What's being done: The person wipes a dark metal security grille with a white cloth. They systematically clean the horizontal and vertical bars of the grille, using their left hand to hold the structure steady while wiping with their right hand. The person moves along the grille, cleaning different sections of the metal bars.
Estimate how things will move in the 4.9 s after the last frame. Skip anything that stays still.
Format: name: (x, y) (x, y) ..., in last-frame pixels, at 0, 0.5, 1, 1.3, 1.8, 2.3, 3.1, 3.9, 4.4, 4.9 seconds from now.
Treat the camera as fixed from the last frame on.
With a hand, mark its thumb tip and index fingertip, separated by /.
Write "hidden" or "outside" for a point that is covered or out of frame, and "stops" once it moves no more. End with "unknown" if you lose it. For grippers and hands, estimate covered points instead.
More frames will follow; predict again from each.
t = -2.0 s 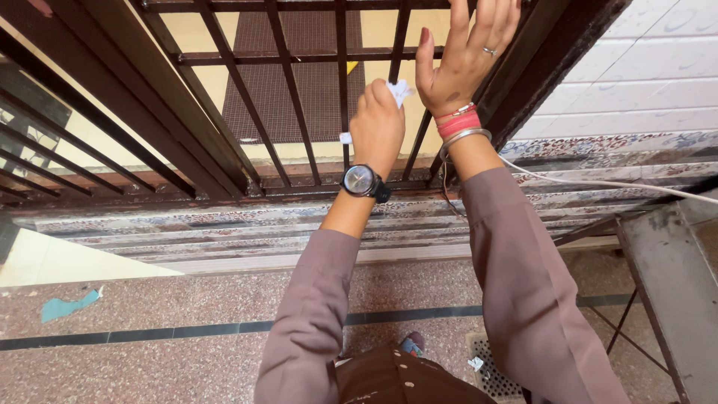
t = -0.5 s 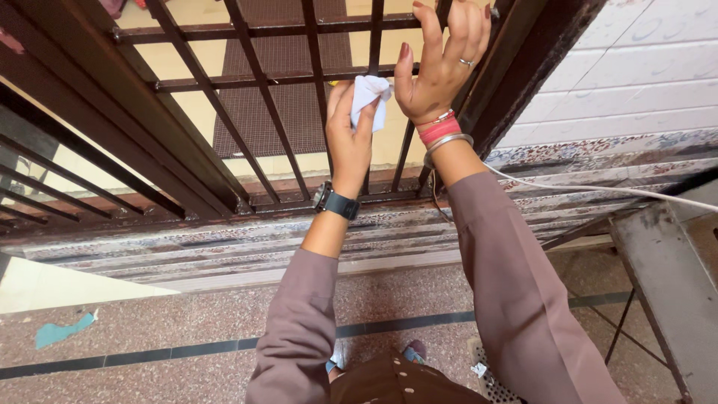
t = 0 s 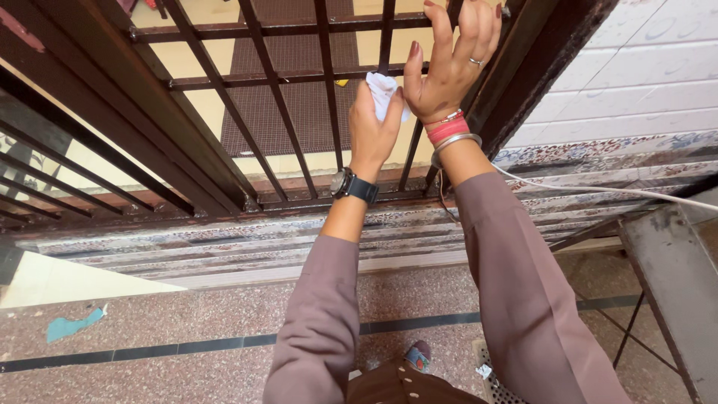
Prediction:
white cloth: (384, 94) (382, 98) (376, 151) (376, 179) (359, 199) (325, 181) (347, 177) (344, 135) (348, 189) (349, 160)
left hand: (398, 90)/(388, 86) (395, 90)/(390, 88) (386, 144)/(386, 145) (384, 170)/(380, 169) (364, 210)/(350, 191) (331, 197)/(310, 182) (349, 179)/(335, 163) (341, 138)/(335, 128) (354, 198)/(330, 179) (340, 166)/(327, 149)

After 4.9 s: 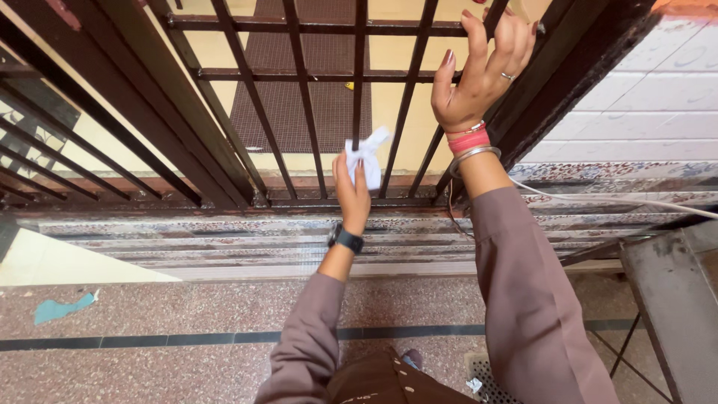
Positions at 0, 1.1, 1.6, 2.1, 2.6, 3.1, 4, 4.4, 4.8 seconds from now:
white cloth: (367, 158) (366, 156) (364, 173) (363, 105) (368, 115) (364, 188) (372, 109) (370, 106) (363, 162)
left hand: (358, 163)/(345, 146) (360, 150)/(353, 140) (354, 172)/(348, 162) (332, 110)/(339, 88) (343, 103)/(360, 102) (349, 187)/(354, 173) (367, 108)/(356, 92) (369, 96)/(365, 89) (361, 157)/(360, 146)
right hand: (450, 52)/(468, 17) (456, 54)/(478, 15) (457, 49)/(447, 33) unknown

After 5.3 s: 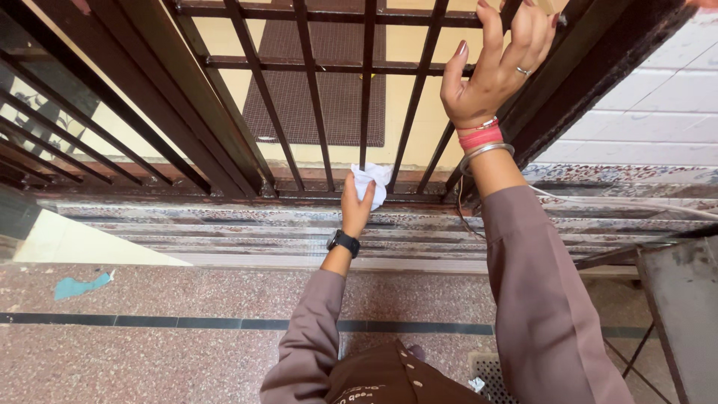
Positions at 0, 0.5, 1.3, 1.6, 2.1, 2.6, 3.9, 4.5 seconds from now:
white cloth: (372, 182) (335, 203) (326, 274) (307, 247) (305, 150) (333, 92) (334, 102) (341, 171)
left hand: (371, 182)/(361, 170) (334, 210)/(327, 197) (321, 275)/(318, 264) (308, 251)/(300, 238) (312, 162)/(300, 146) (336, 88)/(329, 75) (333, 96)/(326, 78) (338, 169)/(332, 156)
right hand: (464, 46)/(485, 6) (459, 48)/(487, 6) (548, 337)/(574, 382) (528, 286)/(526, 307) (423, 59)/(456, 2) (427, 55)/(456, 5) (427, 53)/(455, 2) (422, 53)/(454, 3)

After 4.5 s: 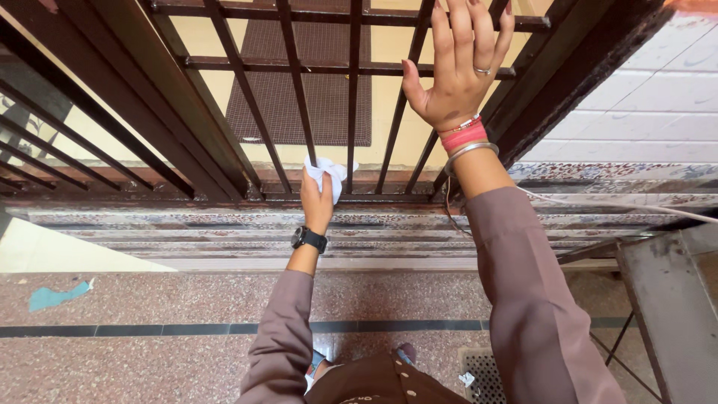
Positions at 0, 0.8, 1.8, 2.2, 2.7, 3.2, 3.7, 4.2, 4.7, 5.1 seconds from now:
white cloth: (328, 175) (319, 90) (331, 176) (327, 176) (286, 214) (278, 179) (280, 163) (250, 94) (260, 99) (280, 163)
left hand: (325, 173)/(318, 160) (317, 82)/(318, 79) (328, 172)/(328, 166) (325, 183)/(316, 172) (285, 222)/(277, 214) (276, 184)/(260, 177) (291, 169)/(274, 159) (264, 101)/(239, 83) (268, 103)/(258, 89) (292, 169)/(274, 157)

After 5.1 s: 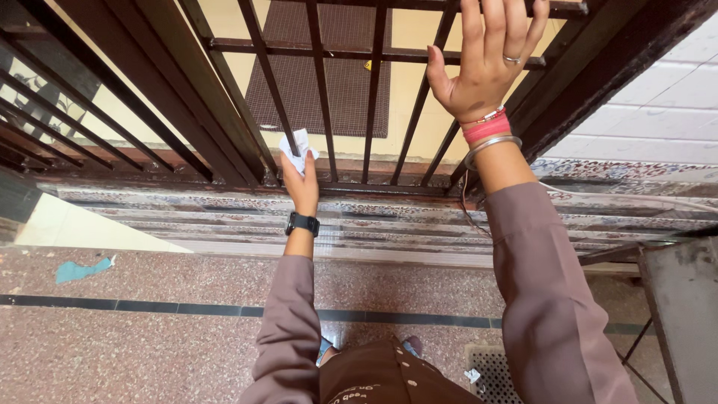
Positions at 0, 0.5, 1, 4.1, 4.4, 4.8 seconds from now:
white cloth: (297, 148) (301, 163) (301, 160) (389, 172) (425, 179) (422, 177)
left hand: (310, 154)/(292, 142) (316, 194)/(288, 170) (304, 165)/(288, 152) (404, 206)/(399, 186) (440, 213)/(437, 185) (431, 208)/(426, 187)
right hand: (437, 43)/outside (441, 45)/outside (445, 50)/outside (446, 46)/(464, 23) (440, 49)/(466, 5) (444, 51)/(471, 6)

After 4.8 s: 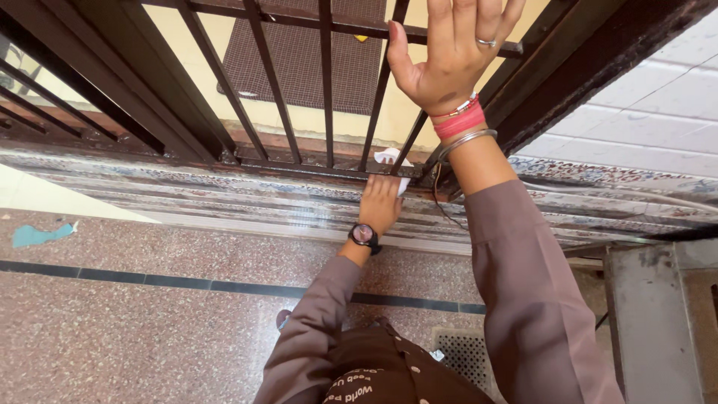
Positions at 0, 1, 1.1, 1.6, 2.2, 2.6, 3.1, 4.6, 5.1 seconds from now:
white cloth: (393, 166) (271, 147) (271, 148) (314, 154) (398, 166) (396, 163) (311, 152) (406, 171) (391, 174)
left hand: (400, 200)/(396, 177) (299, 170)/(267, 139) (299, 170)/(273, 141) (338, 179)/(315, 150) (423, 199)/(404, 158) (414, 192)/(402, 160) (329, 176)/(309, 147) (429, 205)/(415, 166) (407, 196)/(396, 176)

